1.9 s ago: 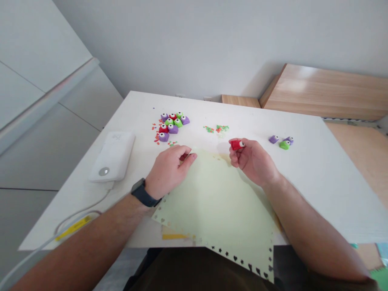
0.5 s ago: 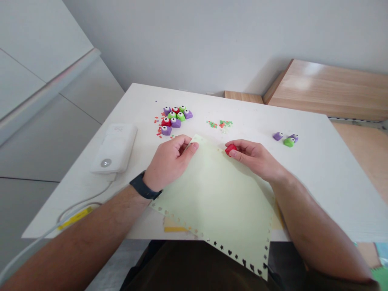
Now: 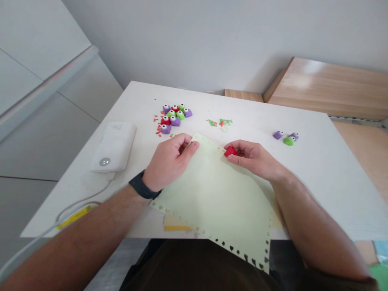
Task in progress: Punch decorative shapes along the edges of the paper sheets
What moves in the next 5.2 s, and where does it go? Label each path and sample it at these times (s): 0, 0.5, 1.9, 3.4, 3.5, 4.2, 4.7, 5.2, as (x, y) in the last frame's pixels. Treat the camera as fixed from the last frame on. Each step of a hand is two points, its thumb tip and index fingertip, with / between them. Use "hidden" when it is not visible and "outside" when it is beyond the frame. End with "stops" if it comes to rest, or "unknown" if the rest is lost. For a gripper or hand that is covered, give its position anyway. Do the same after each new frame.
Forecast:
pale green paper sheet: (215, 195) (215, 197) (225, 216) (222, 205) (222, 203) (215, 199) stops
red craft punch: (230, 151) (230, 154) (239, 140) (238, 139) (236, 142) (232, 150) stops
left hand: (199, 145)/(193, 150) (200, 145)/(193, 151) (210, 185)/(199, 188) (204, 157)/(192, 162) (203, 154)/(194, 159) (200, 148)/(193, 153) stops
right hand: (228, 158)/(225, 153) (227, 161)/(226, 156) (238, 141)/(235, 139) (235, 143)/(234, 136) (234, 147)/(231, 141) (232, 154)/(228, 151) stops

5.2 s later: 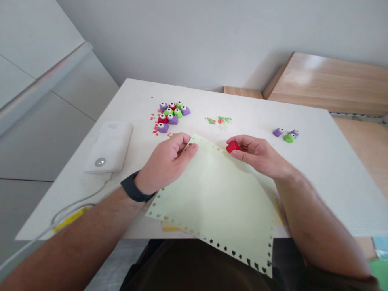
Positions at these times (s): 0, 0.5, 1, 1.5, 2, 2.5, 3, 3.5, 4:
red craft punch: (233, 146) (230, 149) (229, 153) stops
right hand: (232, 152)/(227, 147) (229, 156)/(224, 150) (229, 161)/(221, 151) (227, 161)/(224, 156) stops

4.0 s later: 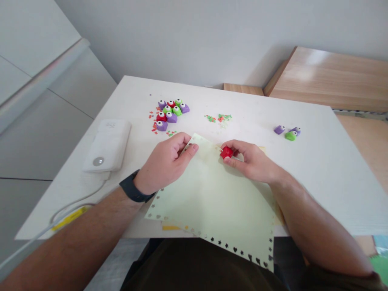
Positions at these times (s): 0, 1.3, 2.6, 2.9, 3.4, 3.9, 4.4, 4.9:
red craft punch: (227, 153) (229, 149) (230, 147) (232, 139) (234, 134) stops
left hand: (198, 147)/(191, 153) (195, 147)/(188, 152) (202, 154)/(194, 153) stops
right hand: (225, 160)/(222, 155) (227, 153)/(225, 153) (228, 150)/(225, 148) (230, 142)/(228, 137) (232, 136)/(231, 131) (231, 137)/(232, 129) stops

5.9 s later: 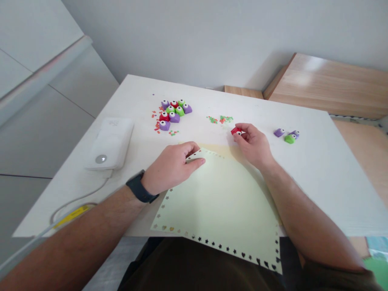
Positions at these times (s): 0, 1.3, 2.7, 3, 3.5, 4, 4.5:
pale green paper sheet: (219, 204) (221, 204) (222, 204) (223, 215) (224, 217) (225, 208) (223, 208)
red craft punch: (236, 131) (235, 136) (241, 133) (241, 133) (240, 137) (247, 151) (246, 155)
left hand: (204, 159)/(196, 160) (203, 162)/(201, 159) (204, 161)/(199, 160) (206, 175)/(203, 175) (203, 179)/(204, 179) (207, 168)/(202, 166) (208, 168)/(203, 168)
right hand: (235, 134)/(235, 127) (235, 137)/(236, 135) (246, 129)/(243, 133) (247, 129)/(246, 133) (244, 133)/(245, 135) (235, 154)/(234, 158) (233, 160)/(236, 165)

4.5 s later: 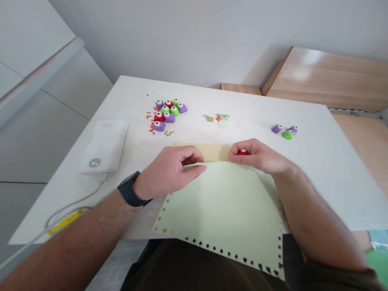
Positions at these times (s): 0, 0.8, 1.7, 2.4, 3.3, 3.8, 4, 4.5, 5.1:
pale green paper sheet: (221, 208) (221, 209) (223, 204) (217, 204) (219, 198) (217, 200) stops
red craft punch: (242, 153) (241, 150) (241, 148) (234, 136) (262, 140) (285, 143) (283, 139) hidden hidden
left hand: (204, 168)/(200, 167) (205, 169)/(200, 169) (204, 167)/(198, 168) (201, 163)/(197, 164) (198, 158)/(194, 158) (198, 160)/(196, 158) (198, 160)/(196, 157) (198, 159)/(195, 158) (198, 161)/(193, 161)
right hand: (230, 159)/(233, 163) (229, 157)/(233, 160) (228, 151)/(231, 155) (228, 134)/(225, 131) (254, 144)/(257, 137) (279, 143)/(287, 138) (280, 138)/(289, 133) (276, 128)/(280, 123) (280, 122)/(295, 111)

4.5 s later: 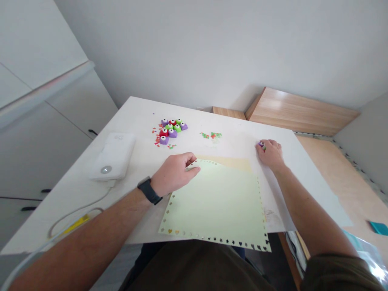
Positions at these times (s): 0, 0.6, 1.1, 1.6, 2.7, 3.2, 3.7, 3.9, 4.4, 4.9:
pale green paper sheet: (215, 203) (216, 204) (215, 203) (213, 204) (214, 195) (212, 198) stops
purple craft punch: (184, 126) (184, 126) (184, 126) (186, 131) (227, 154) (227, 158) (228, 156) (227, 159) (226, 162) (225, 162)
cluster of purple and green craft punches: (264, 145) (269, 147) (274, 149) stops
left hand: (199, 168)/(196, 167) (199, 169)/(195, 169) (197, 168)/(195, 168) (198, 167)/(192, 169) (200, 160)/(192, 164) (200, 159)/(191, 164) (199, 159)/(190, 165) (200, 159)/(190, 165) (200, 158)/(192, 163) (200, 158)/(188, 164)
right hand: (259, 146)/(261, 142) (261, 141)/(271, 133) (190, 134)/(189, 124) (184, 134)/(186, 129) (226, 160)/(224, 149) (227, 162)/(222, 153) (227, 161)/(222, 153) (226, 163)/(221, 155) (225, 167)/(219, 159) (224, 167)/(218, 159)

